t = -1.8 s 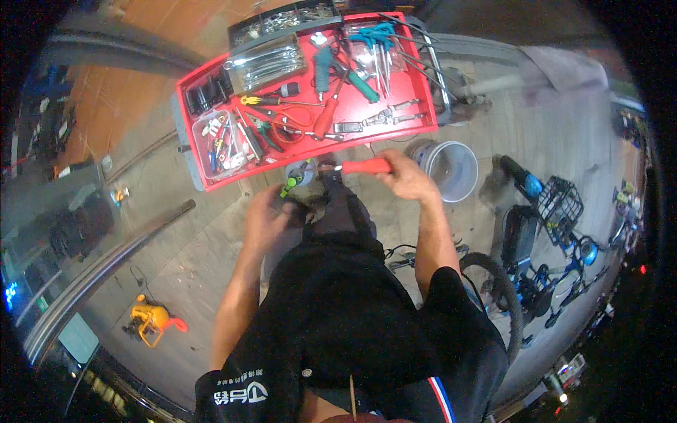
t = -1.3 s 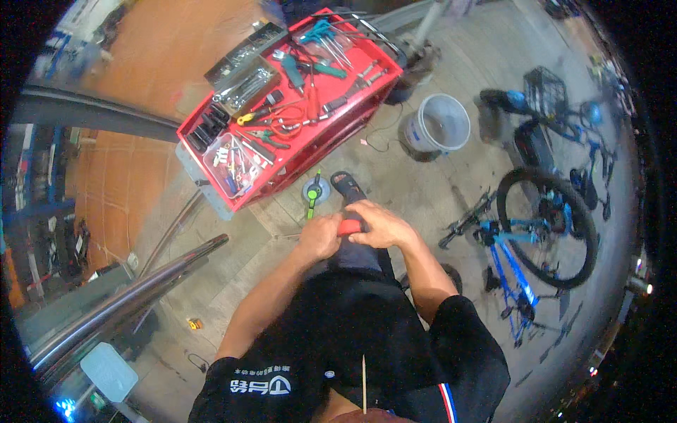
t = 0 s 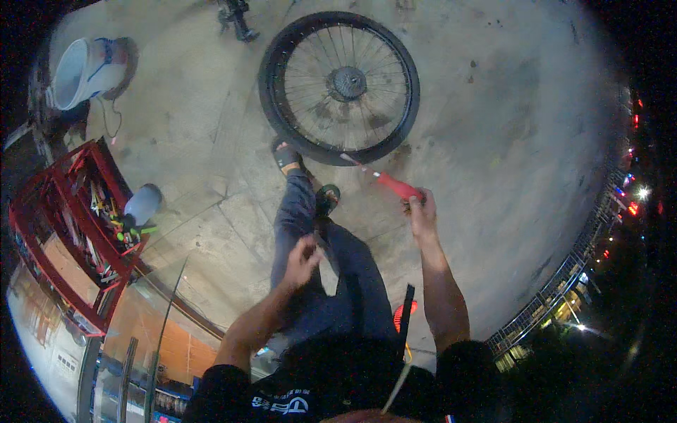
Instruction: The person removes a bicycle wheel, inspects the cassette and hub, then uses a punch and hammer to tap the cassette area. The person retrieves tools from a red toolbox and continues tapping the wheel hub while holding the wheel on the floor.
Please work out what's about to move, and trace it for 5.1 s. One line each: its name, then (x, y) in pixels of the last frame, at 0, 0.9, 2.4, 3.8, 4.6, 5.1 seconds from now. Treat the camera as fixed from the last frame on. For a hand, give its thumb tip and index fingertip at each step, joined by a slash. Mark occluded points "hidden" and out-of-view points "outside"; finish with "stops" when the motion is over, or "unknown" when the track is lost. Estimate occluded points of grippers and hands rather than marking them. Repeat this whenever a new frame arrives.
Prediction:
red-handled screwdriver: (387, 181) (389, 88) (381, 91) stops
left hand: (318, 255)/(315, 238) (361, 141)/(362, 135) (344, 99)/(347, 86) (262, 84)/(248, 87) stops
right hand: (410, 199)/(412, 193) (399, 99)/(403, 86) (387, 106)/(391, 91) stops

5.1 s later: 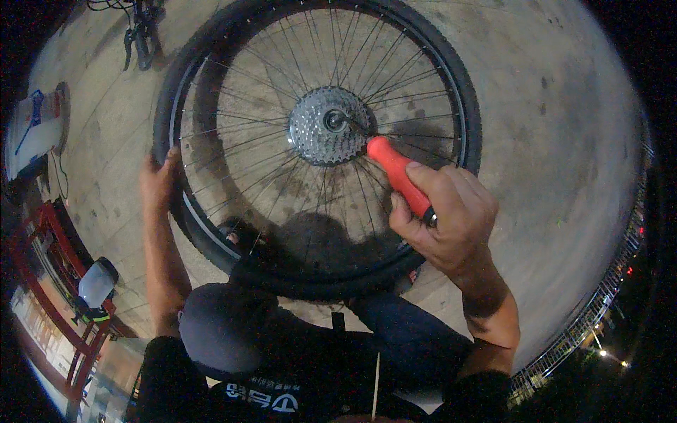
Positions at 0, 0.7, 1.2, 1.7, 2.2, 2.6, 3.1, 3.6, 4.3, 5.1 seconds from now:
red-handled screwdriver: (388, 160) (385, 153) outside (72, 253) (66, 252) (63, 251) (59, 250) (94, 393) outside (402, 46)
yellow hammer with black grip: hidden hidden hidden (78, 275) (78, 275) (78, 278) (51, 276) (36, 347) (451, 372) (400, 266)
left hand: (173, 148)/(166, 155) (183, 173)/(170, 172) outside/(210, 405) (70, 248)/(78, 251) (88, 253)/(93, 256) (90, 259)/(95, 261) (61, 250)/(55, 248) (103, 403)/(100, 410) outside (432, 61)/(440, 59)
right hand: (405, 197)/(413, 169) (408, 182)/(414, 156) outside (116, 407)/(99, 366) (128, 394)/(138, 378) (119, 401)/(122, 383) (132, 415)/(136, 397) (106, 387)/(115, 355) (426, 348)/(430, 330) (390, 259)/(398, 261)

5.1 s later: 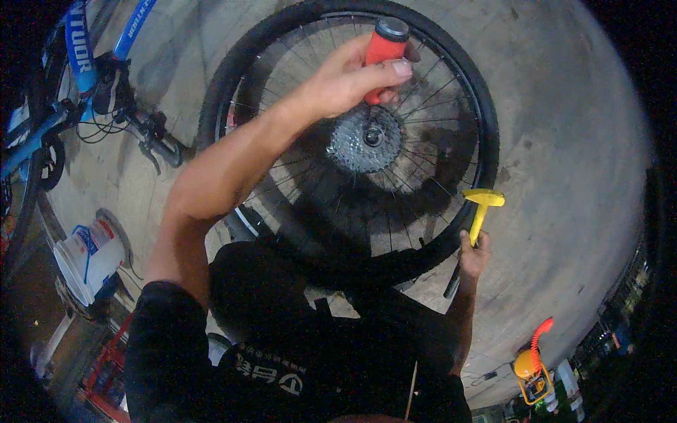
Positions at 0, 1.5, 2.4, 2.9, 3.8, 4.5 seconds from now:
red-handled screwdriver: (381, 69) (419, 203) (424, 190) (419, 187) (408, 157) (399, 97)
yellow hammer with black grip: (474, 235) (457, 223) (458, 220) (486, 232) (494, 229) (493, 216)
bicycle wheel with silver cassette: (362, 141) (350, 136) (347, 135) (354, 136) stops
left hand: (410, 71)/(415, 60) (440, 237)/(445, 213) (439, 209)/(444, 190) (436, 209)/(437, 191) (431, 178)/(428, 150) (423, 109)/(423, 88)
right hand: (464, 231)/(471, 230) (447, 223)/(453, 219) (447, 227)/(458, 219) (471, 237)/(473, 227) (483, 239)/(482, 219) (495, 219)/(500, 198)

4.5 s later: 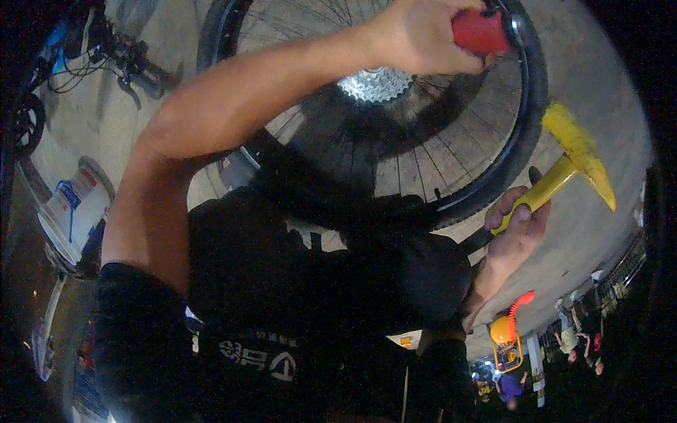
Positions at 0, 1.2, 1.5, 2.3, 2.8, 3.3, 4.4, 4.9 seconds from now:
red-handled screwdriver: (450, 40) (399, 1) (397, 21) (425, 100) (431, 119) (438, 116) (436, 99) (440, 103)
yellow hammer with black grip: (529, 201) (503, 201) (502, 202) (502, 201) (502, 206) stops
bicycle wheel with silver cassette: (374, 76) (363, 70) (364, 72) (359, 67) (370, 71) (373, 74) (367, 60) (367, 60)
left hand: (475, 61)/(480, 39) (437, 29)/(422, 10) (438, 56)/(426, 25) (446, 126)/(453, 97) (444, 149)/(454, 125) (456, 147)/(464, 121) (453, 125)/(456, 102) (460, 131)/(458, 106)
right hand: (526, 202)/(529, 178) (497, 189)/(509, 180) (496, 189)/(509, 181) (496, 188)/(509, 179) (497, 192)/(510, 183) (497, 195)/(511, 187) (488, 215)/(490, 201) (495, 225)/(513, 195)

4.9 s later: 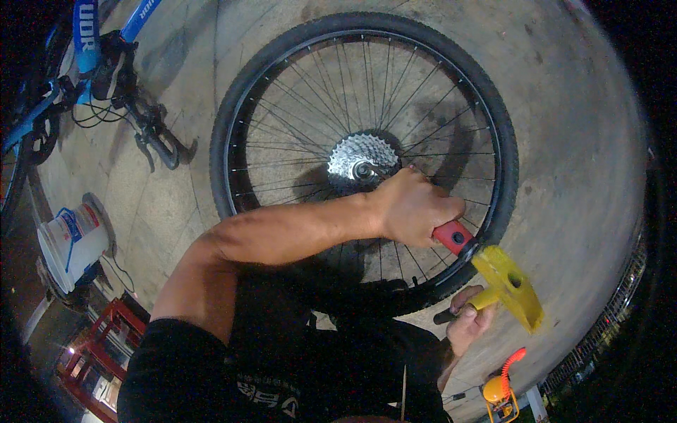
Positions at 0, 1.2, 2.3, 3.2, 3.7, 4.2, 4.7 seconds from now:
red-handled screwdriver: (425, 214) (429, 214) (434, 212) (434, 200) (436, 216) (432, 210) (434, 210)
yellow hammer with black grip: (483, 299) (498, 318) (503, 316) (498, 299) (509, 311) (505, 311) (505, 305)
left hand: (442, 238)/(441, 216) (445, 238)/(448, 217) (450, 237)/(449, 213) (448, 223)/(450, 202) (446, 244)/(452, 219) (447, 239)/(455, 211) (447, 236)/(451, 210)
right hand: (472, 316)/(491, 286) (480, 321)/(487, 300) (486, 317)/(507, 287) (487, 308)/(517, 280) (504, 317)/(535, 294) (500, 316)/(529, 294) (496, 313)/(528, 287)

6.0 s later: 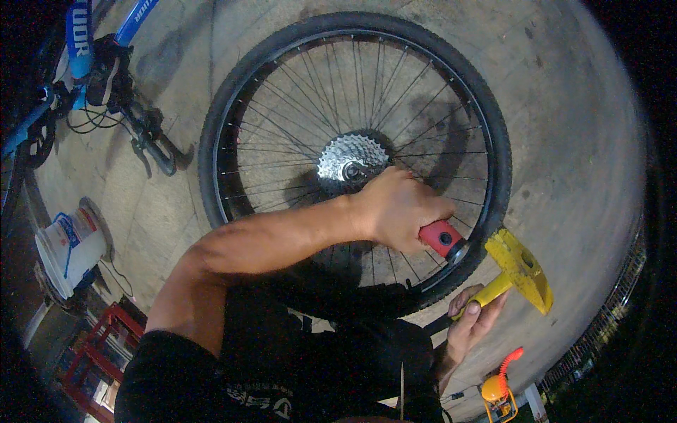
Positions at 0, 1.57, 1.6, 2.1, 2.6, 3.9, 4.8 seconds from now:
red-handled screwdriver: (413, 215) (408, 196) (408, 199) (415, 204) stops
yellow hammer with black grip: (487, 295) (470, 268) (472, 273) (480, 299) (481, 301) (500, 310) (489, 298)
left hand: (425, 240)/(431, 218) (424, 214)/(422, 196) (425, 215)/(423, 196) (428, 223)/(431, 202) (424, 225)/(428, 204) (423, 218)/(427, 199) (422, 225)/(427, 203)
right hand: (475, 303)/(506, 273) (468, 289)/(496, 266) (468, 291)/(497, 267) (474, 305)/(502, 284) (473, 308)/(501, 287) (479, 309)/(519, 287) (479, 304)/(513, 283)

